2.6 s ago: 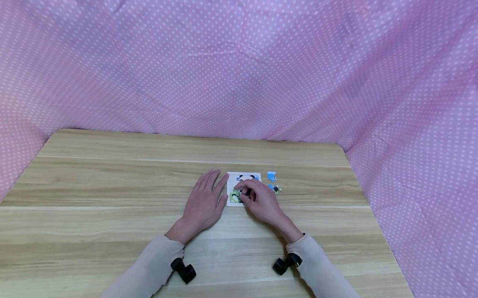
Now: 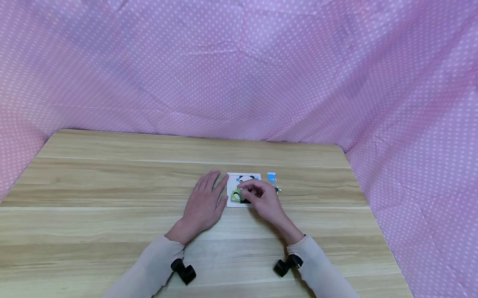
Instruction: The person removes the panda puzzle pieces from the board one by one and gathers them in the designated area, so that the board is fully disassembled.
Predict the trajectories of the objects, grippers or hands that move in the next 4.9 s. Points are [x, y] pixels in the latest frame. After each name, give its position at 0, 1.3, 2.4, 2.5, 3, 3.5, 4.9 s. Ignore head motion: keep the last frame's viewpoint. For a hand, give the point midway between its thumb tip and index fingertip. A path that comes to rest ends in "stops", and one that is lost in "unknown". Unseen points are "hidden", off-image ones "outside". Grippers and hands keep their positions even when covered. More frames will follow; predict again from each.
green corner puzzle piece: [237, 196] [251, 197] [266, 204] [268, 204] [273, 204] stops
right hand: [238, 192] [253, 192] [271, 201] [272, 201] [277, 203] [278, 202] [276, 207]

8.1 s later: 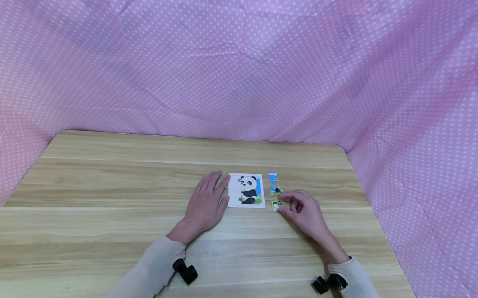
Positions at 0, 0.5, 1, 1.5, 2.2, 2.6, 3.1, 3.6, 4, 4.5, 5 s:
right hand: [278, 205] [274, 202] [267, 198] [259, 193] [248, 188] [247, 187] [244, 183] [243, 184] [240, 183] stops

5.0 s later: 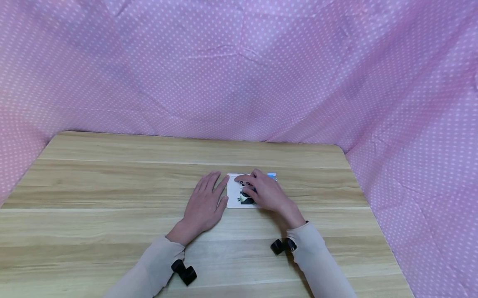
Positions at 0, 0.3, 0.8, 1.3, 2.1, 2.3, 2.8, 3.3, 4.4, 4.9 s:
panda face puzzle piece: [244, 182] [244, 181] [245, 182] [245, 181] [247, 178] [250, 178] [264, 176] [272, 176] [282, 175] [283, 177]
right hand: [237, 186] [237, 185] [238, 183] [239, 180] [242, 178] [246, 179] [259, 177] [270, 177] [281, 175] [283, 178]

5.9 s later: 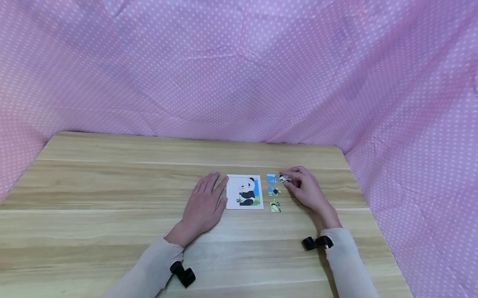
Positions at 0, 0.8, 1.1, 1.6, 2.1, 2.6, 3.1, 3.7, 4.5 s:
right hand: [282, 179] [283, 178] [283, 177] [278, 177] [267, 182] [258, 185] [253, 185] stops

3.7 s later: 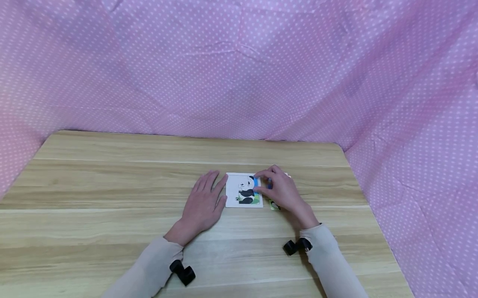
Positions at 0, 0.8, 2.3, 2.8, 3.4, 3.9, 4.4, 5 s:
blue puzzle piece with panda ear: [253, 180] [253, 179] [252, 180] [253, 178] [258, 176] [272, 174] [282, 175] [293, 174]
right hand: [252, 184] [253, 183] [253, 180] [255, 178] [261, 175] [274, 174] [284, 175] [296, 175]

